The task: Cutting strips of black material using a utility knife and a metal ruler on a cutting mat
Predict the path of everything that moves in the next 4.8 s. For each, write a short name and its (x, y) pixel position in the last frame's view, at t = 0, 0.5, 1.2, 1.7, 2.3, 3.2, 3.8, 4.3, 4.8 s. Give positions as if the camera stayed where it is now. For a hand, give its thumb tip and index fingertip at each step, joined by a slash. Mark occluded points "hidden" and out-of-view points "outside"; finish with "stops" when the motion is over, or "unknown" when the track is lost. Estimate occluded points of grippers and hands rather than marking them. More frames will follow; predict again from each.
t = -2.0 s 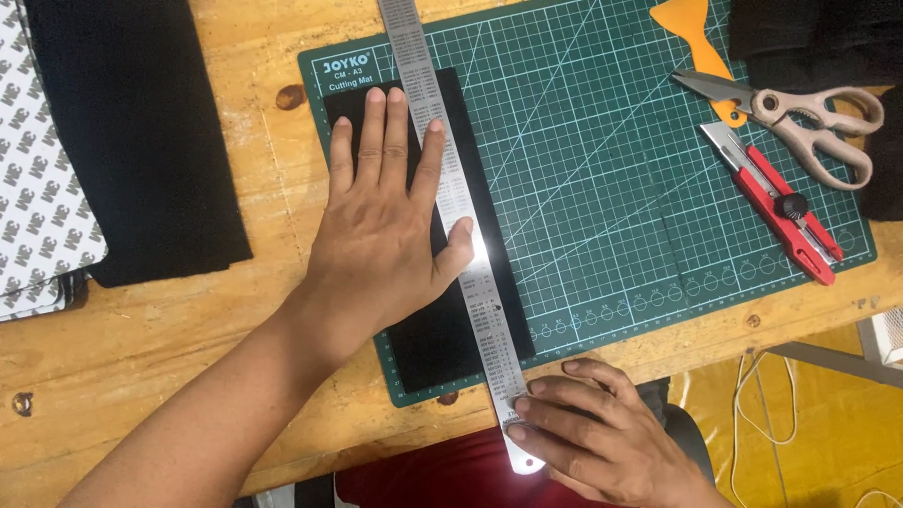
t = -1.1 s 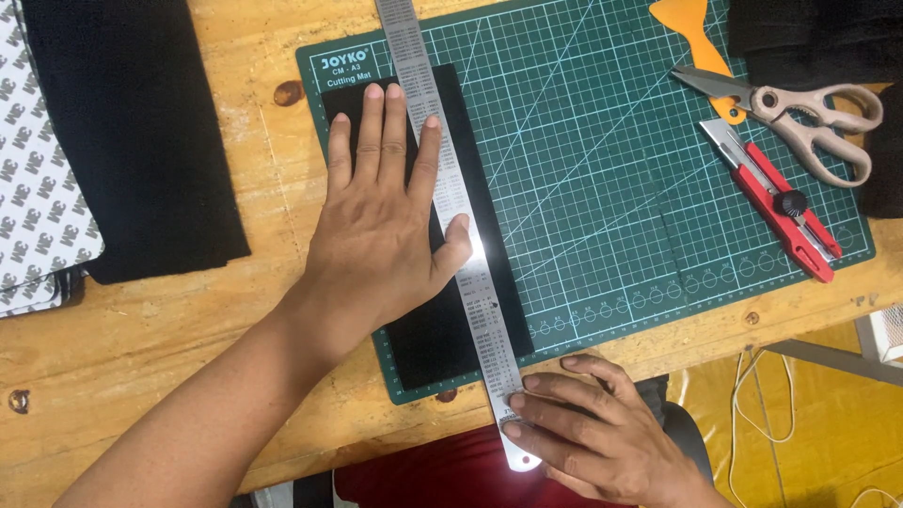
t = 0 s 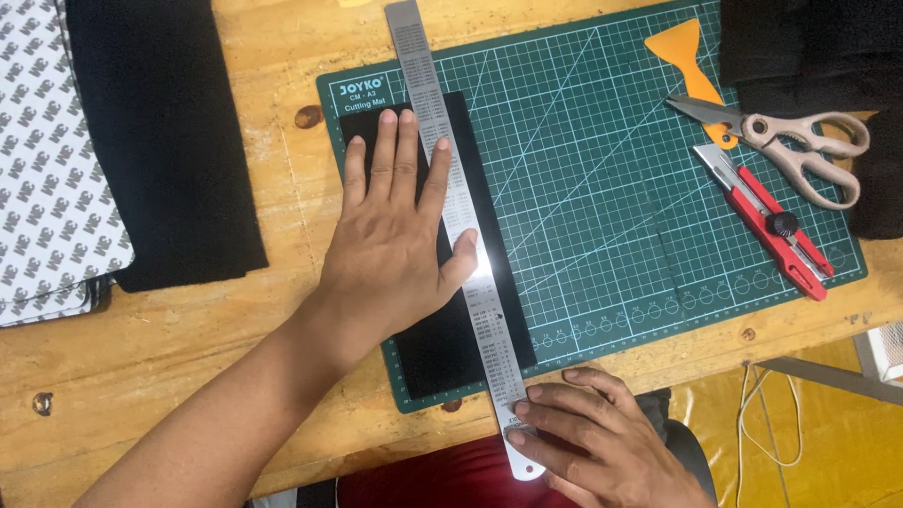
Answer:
red utility knife: (766, 223) (766, 223) (766, 223) (766, 223) (766, 223) (766, 223) (766, 223) (766, 223) (753, 204)
left hand: (474, 231)/(446, 139) (475, 231)/(447, 139) (474, 231)/(446, 139) (476, 231)/(447, 140) (477, 230)/(448, 138) (479, 230)/(451, 137) (495, 285)/(456, 151) (497, 300)/(457, 147) (498, 301)/(460, 147)
right hand: (529, 462)/(508, 436) (528, 463)/(506, 438) (528, 460)/(509, 437) (536, 463)/(511, 438) (506, 427)/(483, 382) (498, 420)/(479, 377) (504, 422)/(480, 376) (523, 407)/(496, 368) (759, 238)/(801, 184)

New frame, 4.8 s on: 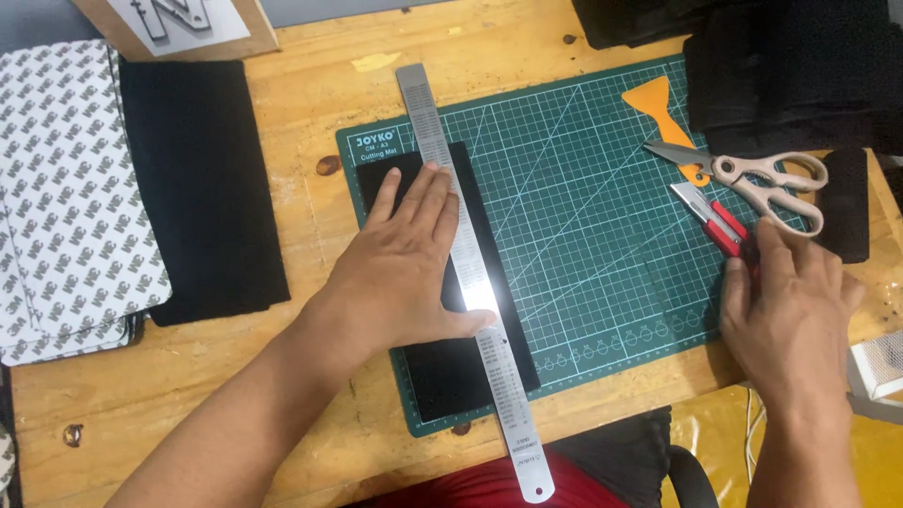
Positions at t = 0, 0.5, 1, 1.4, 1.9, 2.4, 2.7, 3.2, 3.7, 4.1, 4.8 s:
red utility knife: (725, 234) (722, 242) (519, 229) (484, 206) (474, 201) (470, 200) (468, 199) (467, 187) (466, 182) (467, 185) (474, 201)
right hand: (732, 265)/(765, 216) (709, 280)/(746, 229) (526, 280)/(537, 201) (490, 259)/(497, 183) (485, 256)/(491, 180) (483, 252)/(487, 175) (480, 252)/(478, 173) (476, 246)/(474, 178) (477, 256)/(473, 180) (480, 260)/(476, 186) (489, 285)/(481, 207)

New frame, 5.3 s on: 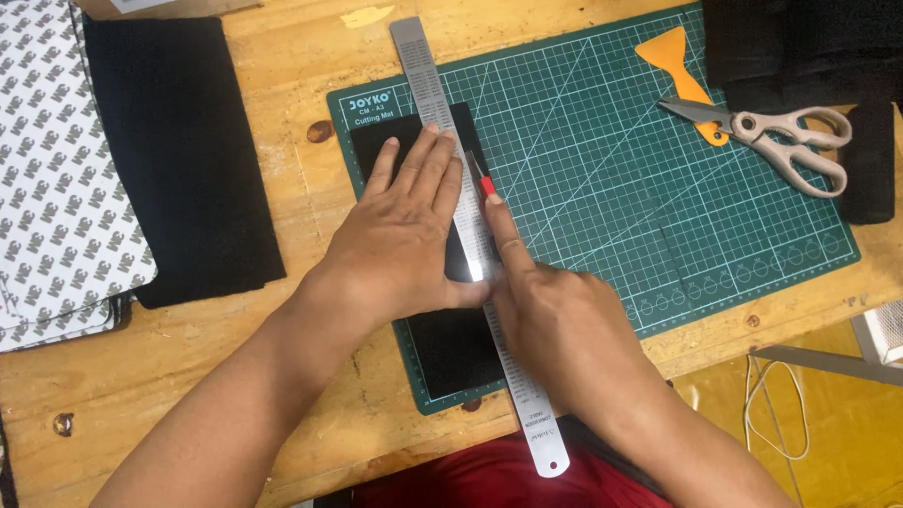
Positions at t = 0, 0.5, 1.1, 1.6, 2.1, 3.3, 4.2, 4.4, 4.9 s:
red utility knife: (490, 192) (501, 221) (514, 258) (539, 330) (529, 327) (575, 283) (514, 259) stops
left hand: (494, 293)/(462, 156) (501, 293)/(461, 153) (510, 297)/(460, 154) (505, 296)/(461, 157) (501, 295)/(464, 168) (507, 313)/(470, 195) stops
right hand: (494, 282)/(495, 201) (510, 313)/(508, 228) (522, 351)/(525, 267) (529, 390)/(570, 328) (526, 389)/(558, 324) (564, 353)/(599, 265) (527, 326)/(528, 243) (527, 327)/(526, 243) (521, 340)/(519, 259)

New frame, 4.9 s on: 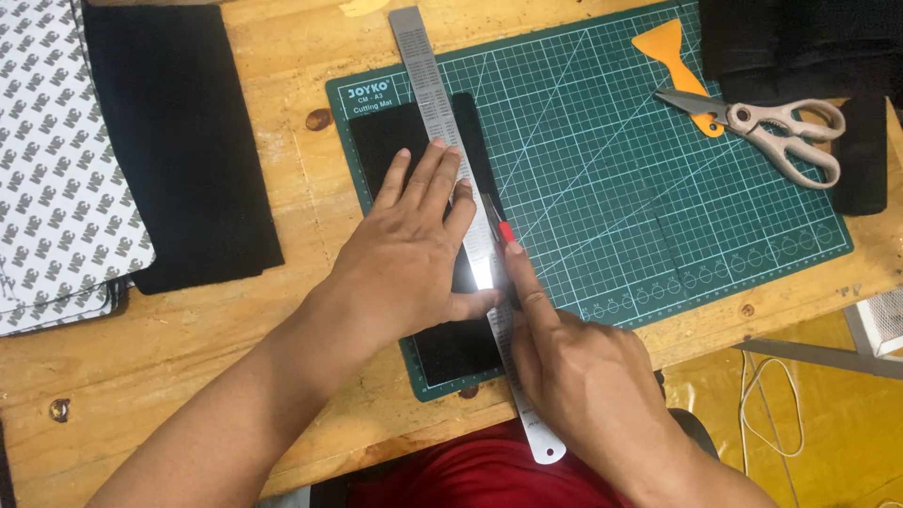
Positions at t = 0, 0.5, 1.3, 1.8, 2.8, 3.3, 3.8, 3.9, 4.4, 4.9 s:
red utility knife: (508, 243) (513, 261) (530, 309) (582, 362) (546, 324) (532, 314) (530, 310) (528, 307) (534, 324) (546, 357)
left hand: (503, 302)/(467, 189) (503, 302)/(467, 189) (504, 301)/(468, 185) (504, 302)/(467, 183) (509, 334)/(468, 185) stops
right hand: (519, 328)/(517, 247) (528, 358)/(523, 272) (544, 408)/(548, 321) (574, 418)/(618, 346) (559, 393)/(570, 312) (547, 382)/(553, 301) (545, 383)/(545, 302) (543, 386)/(543, 306) (547, 423)/(550, 338) (566, 456)/(557, 368)

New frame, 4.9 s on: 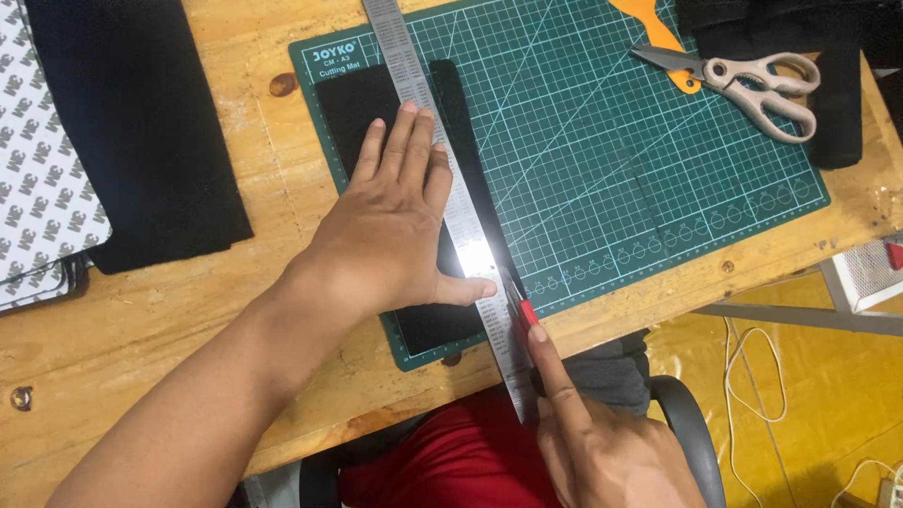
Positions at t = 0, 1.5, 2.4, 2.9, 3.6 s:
red utility knife: (529, 319) (553, 381) (660, 143) (668, 150) (668, 150)
thin black fabric strip: (480, 188) (480, 188) (480, 188) (573, 262) hidden
left hand: (495, 297)/(441, 150) (492, 293)/(445, 143) (491, 295)/(447, 142) (494, 292)/(453, 134) (463, 206)/(442, 139)
right hand: (553, 417)/(541, 329) (581, 466)/(566, 397) (669, 186)/(696, 184) (609, 275)/(594, 243) (560, 420)/(576, 394)

